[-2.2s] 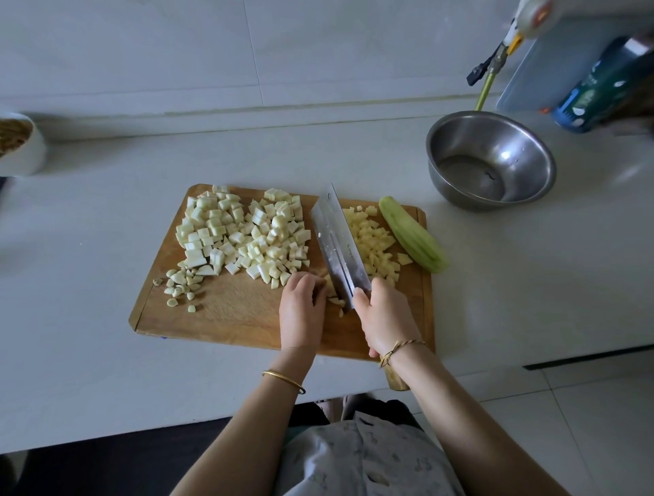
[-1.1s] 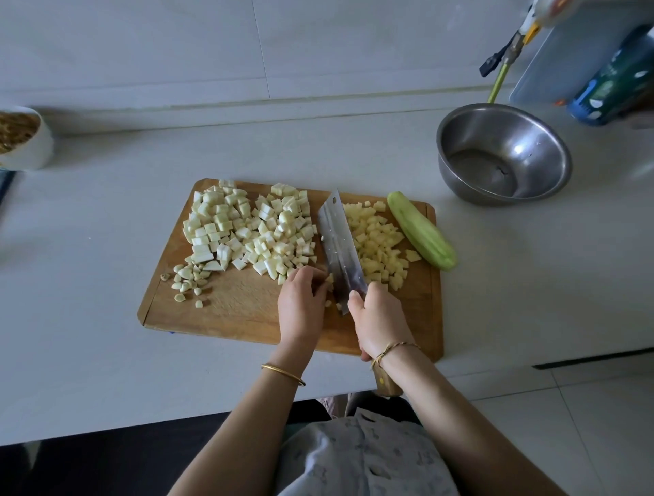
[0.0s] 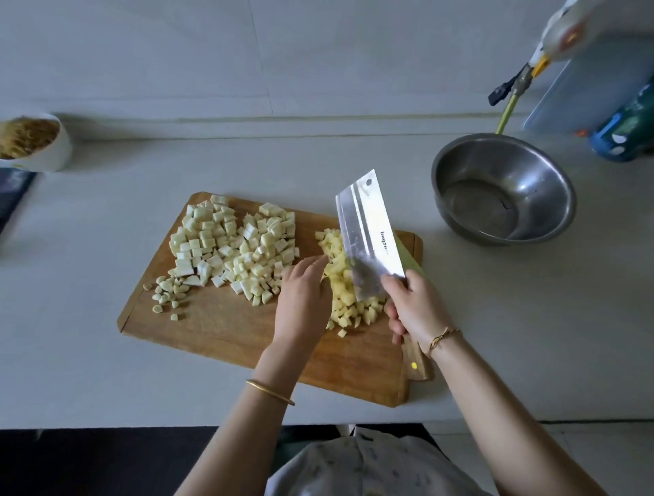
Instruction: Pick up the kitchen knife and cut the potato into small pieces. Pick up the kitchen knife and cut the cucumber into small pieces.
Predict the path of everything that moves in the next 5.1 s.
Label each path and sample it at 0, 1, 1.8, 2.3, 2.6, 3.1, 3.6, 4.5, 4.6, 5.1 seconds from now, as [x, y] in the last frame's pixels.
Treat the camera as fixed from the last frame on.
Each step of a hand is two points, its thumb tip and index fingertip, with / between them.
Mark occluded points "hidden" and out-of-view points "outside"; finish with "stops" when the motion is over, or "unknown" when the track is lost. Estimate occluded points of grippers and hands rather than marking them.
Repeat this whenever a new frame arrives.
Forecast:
steel cleaver with wooden handle: [374, 248] [365, 257] [340, 258] [393, 269] [408, 264] [410, 238] [415, 231] [458, 236] [455, 236] [363, 311]
peeled pale green cucumber: [408, 260] [408, 260] [408, 260] [408, 260] [408, 260] [408, 260] [408, 260] [414, 261] [406, 259] [275, 309]
pile of diced yellow potato: [345, 283] [345, 283] [345, 283] [345, 283] [345, 283] [345, 283] [356, 273] [345, 270] [345, 270] [358, 266]
left hand: [320, 274]/[322, 246] [354, 235]/[350, 214] [402, 250]/[400, 252] [360, 245]/[357, 249] [342, 252]/[341, 255] [293, 277]/[291, 263] [326, 275]/[307, 259] [423, 257]/[384, 222] [407, 248]/[369, 222] [264, 289]/[231, 289]
right hand: [383, 274]/[388, 288] [386, 297]/[404, 269] [395, 302]/[409, 276] [411, 300]/[428, 280] [431, 292]/[447, 277] [436, 285]/[454, 268] [429, 283]/[453, 271] [468, 279]/[484, 279] [473, 277]/[483, 279] [400, 327]/[416, 330]

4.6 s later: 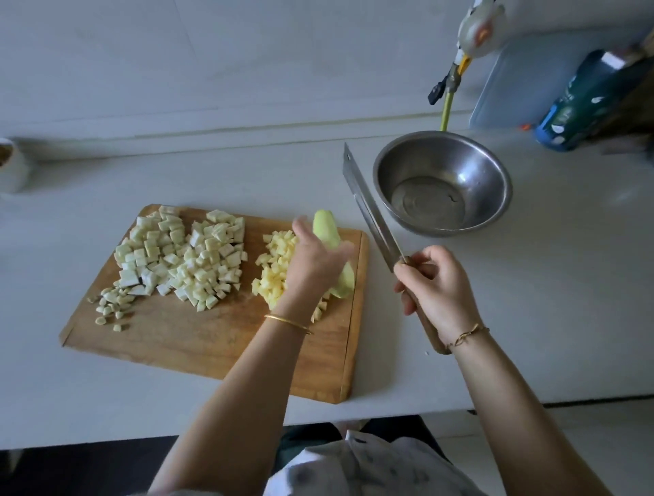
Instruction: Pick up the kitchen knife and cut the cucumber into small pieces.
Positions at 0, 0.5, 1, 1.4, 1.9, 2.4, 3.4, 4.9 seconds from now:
steel cleaver with wooden handle: [380, 227] [293, 307] [304, 303] [306, 287] [282, 281] [269, 283] [256, 320] [239, 326]
peeled pale green cucumber: [334, 253] [199, 307] [206, 308] [209, 320] [255, 350] [252, 343] [256, 342] [259, 342]
pile of diced yellow potato: [278, 269] [291, 264] [290, 261] [291, 256] [285, 274] stops
left hand: [342, 244]/[306, 221] [194, 292]/[166, 294] [202, 293]/[181, 296] [214, 308]/[189, 298] [271, 336]/[235, 336] [273, 322]/[230, 335] [249, 331]/[233, 341] [246, 336]/[232, 340]
right hand: [398, 266]/[410, 268] [330, 321]/[346, 323] [343, 310]/[353, 310] [350, 296]/[369, 297] [323, 301]/[345, 304] [307, 307]/[331, 318] [291, 331]/[319, 332] [270, 322]/[281, 320]

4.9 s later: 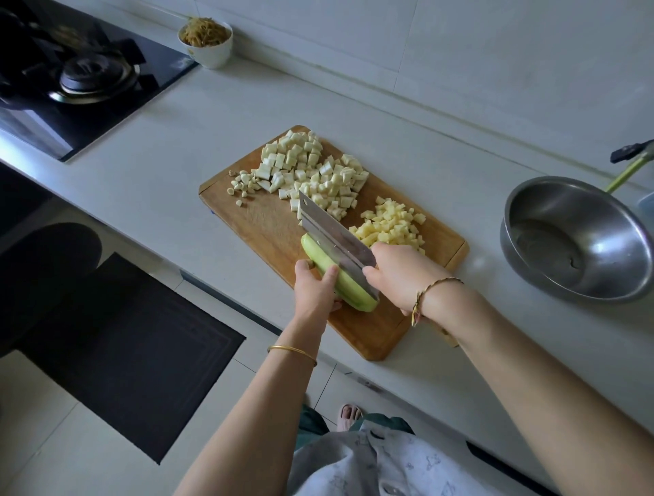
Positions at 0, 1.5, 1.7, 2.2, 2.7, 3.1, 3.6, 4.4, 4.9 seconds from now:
steel cleaver with wooden handle: [342, 248] [343, 253] [341, 255] [354, 260] [346, 256] [366, 265] [374, 253] [341, 259] [332, 259]
peeled pale green cucumber: [339, 273] [339, 274] [338, 275] [338, 272] [335, 273] [337, 273] [324, 276] [326, 281] [327, 283]
left hand: [330, 263]/[315, 261] [329, 264]/[315, 266] [330, 265]/[316, 267] [331, 261]/[317, 265] [334, 265]/[319, 267] [335, 267]/[317, 275] [331, 269]/[301, 275] [319, 278]/[307, 274] [321, 277]/[309, 269]
right hand: [368, 258]/[374, 264] [374, 269]/[379, 269] [372, 279]/[379, 279] [384, 279]/[392, 281] [372, 285]/[380, 287] [391, 288]/[402, 295] [399, 279]/[418, 290] [366, 277]/[381, 292] [359, 273]/[367, 283]

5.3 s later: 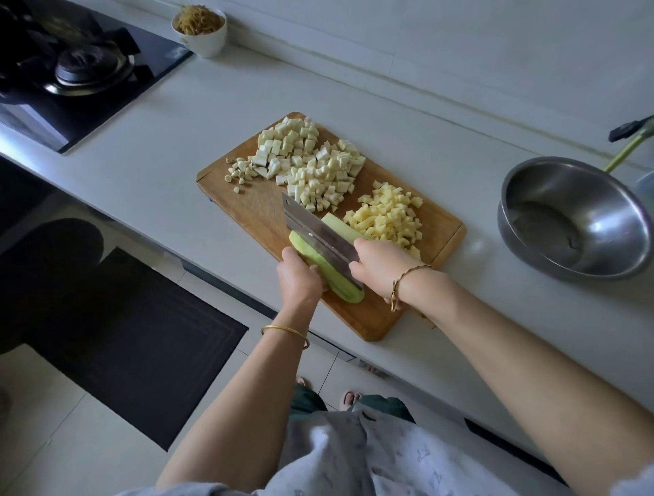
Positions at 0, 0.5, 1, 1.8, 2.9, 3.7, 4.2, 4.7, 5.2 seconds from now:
steel cleaver with wooden handle: [327, 240] [328, 246] [344, 258] [364, 237] [350, 234] [342, 241] [350, 232] [342, 242] [361, 239]
peeled pale green cucumber: [327, 267] [326, 269] [330, 269] [331, 264] [295, 245] [279, 245] [290, 250] [288, 254] [296, 249]
left hand: [310, 264]/[305, 258] [333, 274]/[314, 266] [333, 274]/[312, 263] [321, 272]/[301, 255] [311, 257]/[313, 236] [307, 249]/[304, 224] [319, 253]/[317, 232] [318, 254]/[317, 228] [325, 248]/[327, 226]
right hand: [358, 257]/[364, 263] [356, 273]/[367, 279] [374, 280]/[388, 284] [397, 260]/[414, 268] [357, 280]/[367, 296] [364, 274]/[371, 286] [366, 276]/[373, 291] [361, 282]/[368, 296] [378, 280]/[382, 294]

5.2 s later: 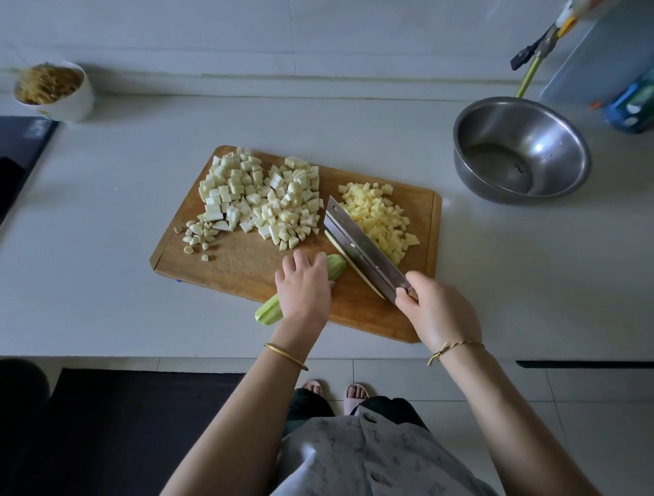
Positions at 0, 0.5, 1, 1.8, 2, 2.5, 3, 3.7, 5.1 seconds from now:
long flat cucumber slice: [357, 267] [364, 264] [379, 257] [402, 246] [394, 253] stops
left hand: [330, 275]/[319, 252] [334, 273]/[324, 249] [336, 271]/[325, 247] [338, 275]/[332, 251] [335, 278]/[333, 253] [336, 279]/[330, 248] [333, 281]/[331, 257] [332, 280]/[330, 255] [329, 286]/[326, 264]
right hand: [404, 285]/[417, 298] [412, 279]/[433, 291] [415, 269]/[437, 279] [403, 275]/[421, 287] [396, 286]/[409, 299] [390, 294]/[400, 307] [384, 289]/[395, 302] [385, 291]/[394, 304] [384, 291]/[398, 309]

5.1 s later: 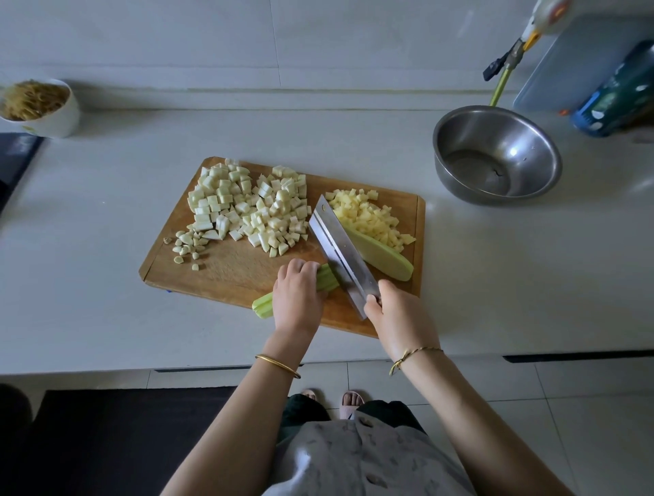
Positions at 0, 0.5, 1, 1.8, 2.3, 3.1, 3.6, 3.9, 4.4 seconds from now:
peeled pale green cucumber: [296, 291] [297, 290] [299, 289] [301, 285] [300, 283] [299, 283] [302, 281] stops

